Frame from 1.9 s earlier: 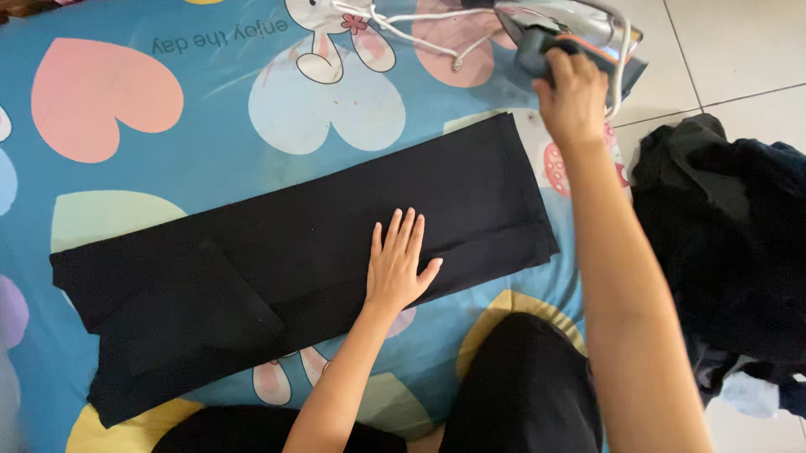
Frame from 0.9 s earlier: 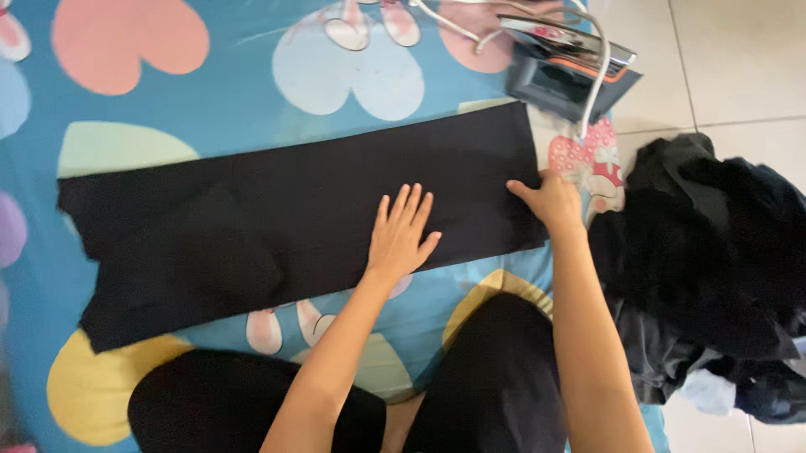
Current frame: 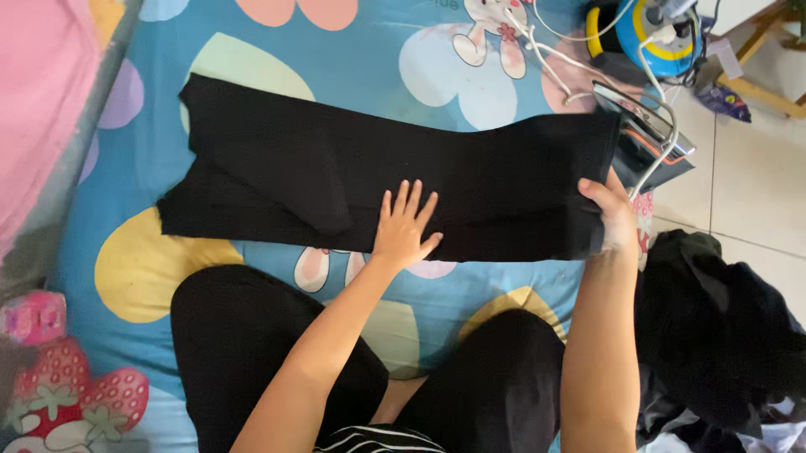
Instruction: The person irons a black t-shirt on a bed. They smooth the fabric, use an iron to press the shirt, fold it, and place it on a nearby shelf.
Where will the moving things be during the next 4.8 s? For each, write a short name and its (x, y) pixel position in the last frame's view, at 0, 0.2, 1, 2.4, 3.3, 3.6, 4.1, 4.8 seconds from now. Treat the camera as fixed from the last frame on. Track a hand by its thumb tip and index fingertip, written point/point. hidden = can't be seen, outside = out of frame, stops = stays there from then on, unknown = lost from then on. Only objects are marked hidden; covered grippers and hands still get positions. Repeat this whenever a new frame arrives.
black t-shirt: (384, 182) (365, 180) (324, 156) (325, 163) (321, 165) (310, 162) (406, 222) (468, 296)
left hand: (437, 236)/(432, 194) (433, 237)/(435, 202) (244, 146)/(256, 136) (312, 165)/(307, 139) (416, 240)/(410, 215) (361, 229)/(367, 208) (347, 225)/(328, 216) (391, 183)/(394, 165)
right hand: (583, 186)/(580, 151) (528, 155)/(530, 108) (282, 144)/(277, 102) (431, 124)/(442, 138) (427, 119)/(422, 109) (432, 109)/(421, 109) (525, 199)/(533, 184) (625, 215)/(623, 207)

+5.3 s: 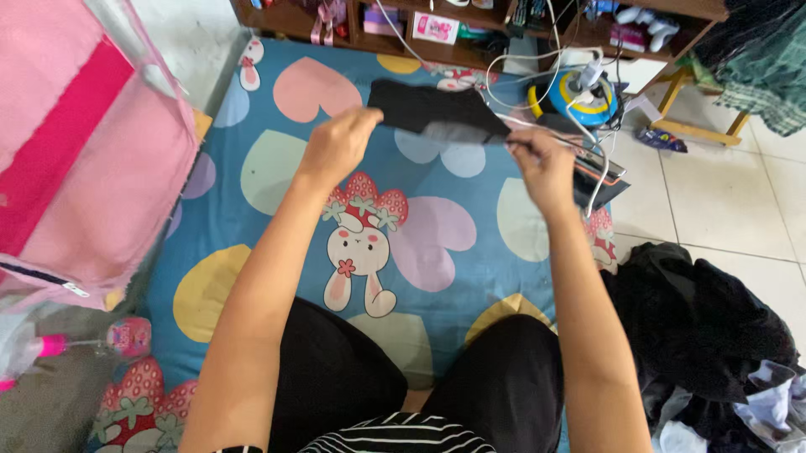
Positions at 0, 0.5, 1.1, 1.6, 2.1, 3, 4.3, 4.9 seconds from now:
black t-shirt: (438, 113) (417, 192) (421, 202) (422, 198) (421, 205) (420, 204) (416, 189) (427, 193)
left hand: (368, 126)/(375, 117) (362, 259)/(370, 251) (371, 261)/(362, 259) (370, 259)/(366, 258) (367, 243)/(364, 247) (386, 166)/(390, 154) (413, 220)/(407, 197) (388, 255)/(377, 228)
right hand: (515, 148)/(515, 137) (464, 266)/(461, 258) (464, 268)/(475, 264) (467, 266)/(469, 266) (465, 245)/(465, 251) (468, 185)/(467, 172) (420, 219)/(428, 197) (432, 248)/(448, 225)

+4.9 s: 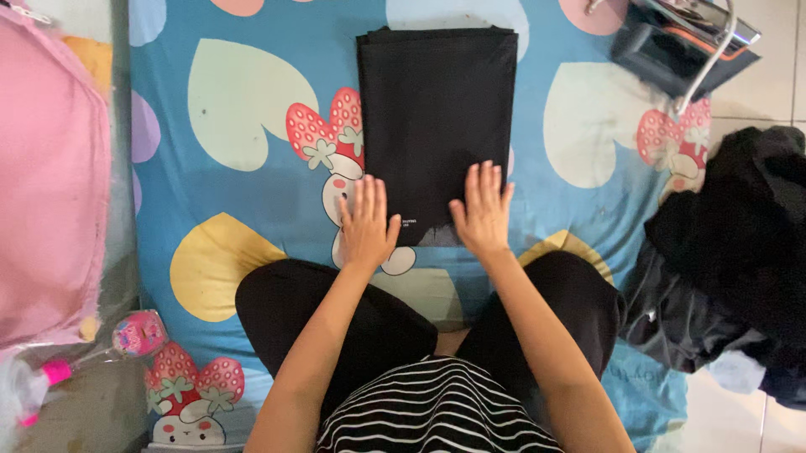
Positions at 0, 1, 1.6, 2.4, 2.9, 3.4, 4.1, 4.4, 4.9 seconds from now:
corded clothes iron: (683, 44) (683, 44) (682, 44) (626, 108) (602, 124) (445, 198) (400, 202) (389, 195) (408, 207)
left hand: (397, 216)/(377, 181) (466, 155)/(449, 106) (484, 125)/(464, 83) (465, 157)/(447, 118) (425, 185)/(406, 153) (386, 197)/(377, 188) (382, 196)/(378, 197) (385, 201)/(377, 201) (387, 204)/(375, 197)
right hand: (454, 200)/(475, 167) (571, 143)/(600, 105) (618, 83)/(633, 62) (573, 143)/(590, 127) (559, 158)/(573, 139) (455, 176)/(465, 168) (404, 190)/(395, 166) (385, 179)/(379, 159) (409, 199)/(403, 178)

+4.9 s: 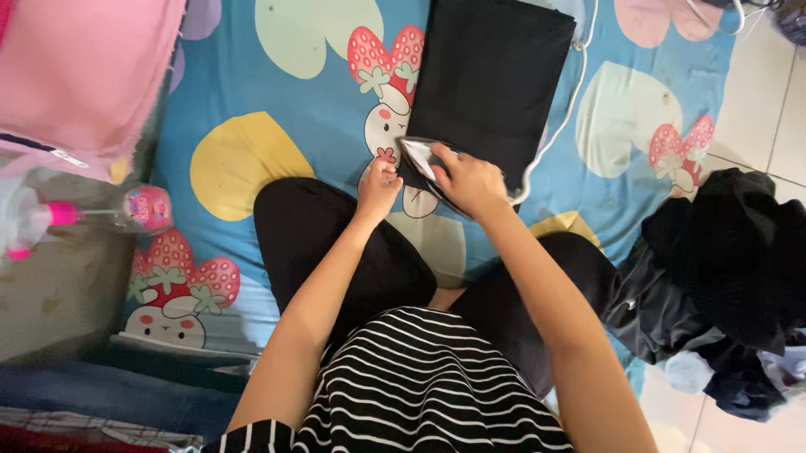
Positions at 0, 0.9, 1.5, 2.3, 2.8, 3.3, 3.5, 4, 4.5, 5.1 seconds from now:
corded clothes iron: (441, 174) (466, 199) (475, 181) (485, 161) (486, 104) (482, 77) (478, 68) (491, 49) (488, 72) (490, 27)
left hand: (400, 178)/(390, 168) (393, 154)/(386, 134) (398, 152)/(396, 131) (425, 182)/(409, 138) (425, 178)/(409, 135) (446, 141)/(433, 97) (448, 139)/(435, 95) (448, 135)/(431, 93) (447, 133)/(429, 90) (453, 125)/(443, 86)
right hand: (436, 171)/(436, 149) (432, 213)/(438, 192) (448, 183)/(459, 161) (464, 166)/(475, 142) (478, 97)/(494, 74) (468, 77)/(484, 54) (463, 71)/(476, 50) (478, 49)/(492, 25) (475, 78)/(489, 53) (473, 30)/(490, 2)

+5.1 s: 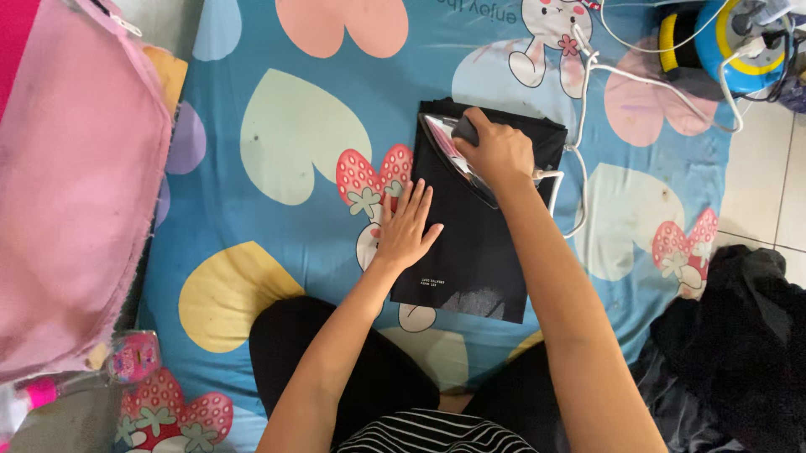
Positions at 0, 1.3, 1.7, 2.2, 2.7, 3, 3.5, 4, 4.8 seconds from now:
corded clothes iron: (471, 154) (487, 167) (480, 191) (511, 189) (527, 179) (530, 211) (536, 201) (543, 185) (543, 210)
left hand: (440, 225)/(427, 187) (431, 216)/(414, 178) (450, 202)/(439, 163) stops
right hand: (454, 143)/(470, 115) (474, 152)/(494, 130) (480, 180)/(490, 150) (516, 171)/(530, 151) (535, 157)/(554, 140) (538, 192)/(556, 177) (544, 179)/(569, 165) (556, 162)/(581, 150) (554, 187)/(573, 170)

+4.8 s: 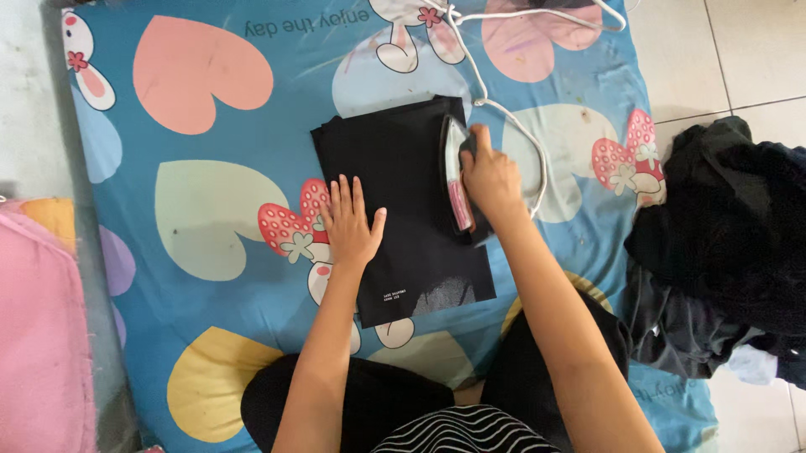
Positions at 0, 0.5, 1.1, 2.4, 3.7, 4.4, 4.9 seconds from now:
corded clothes iron: (466, 179) (472, 161) (440, 170) (412, 238) (528, 211) (597, 149) (594, 154)
left hand: (382, 210)/(353, 179) (378, 210)/(351, 179) (367, 203)/(340, 177) (353, 212)/(334, 186) (403, 265)/(380, 234) (364, 265)/(332, 247) (370, 289)/(342, 266)
right hand: (465, 152)/(476, 128) (470, 136)/(481, 112) (432, 170)/(443, 146) (415, 233)/(413, 206) (535, 175)/(539, 147) (551, 171)/(531, 148) (458, 210)/(450, 199)

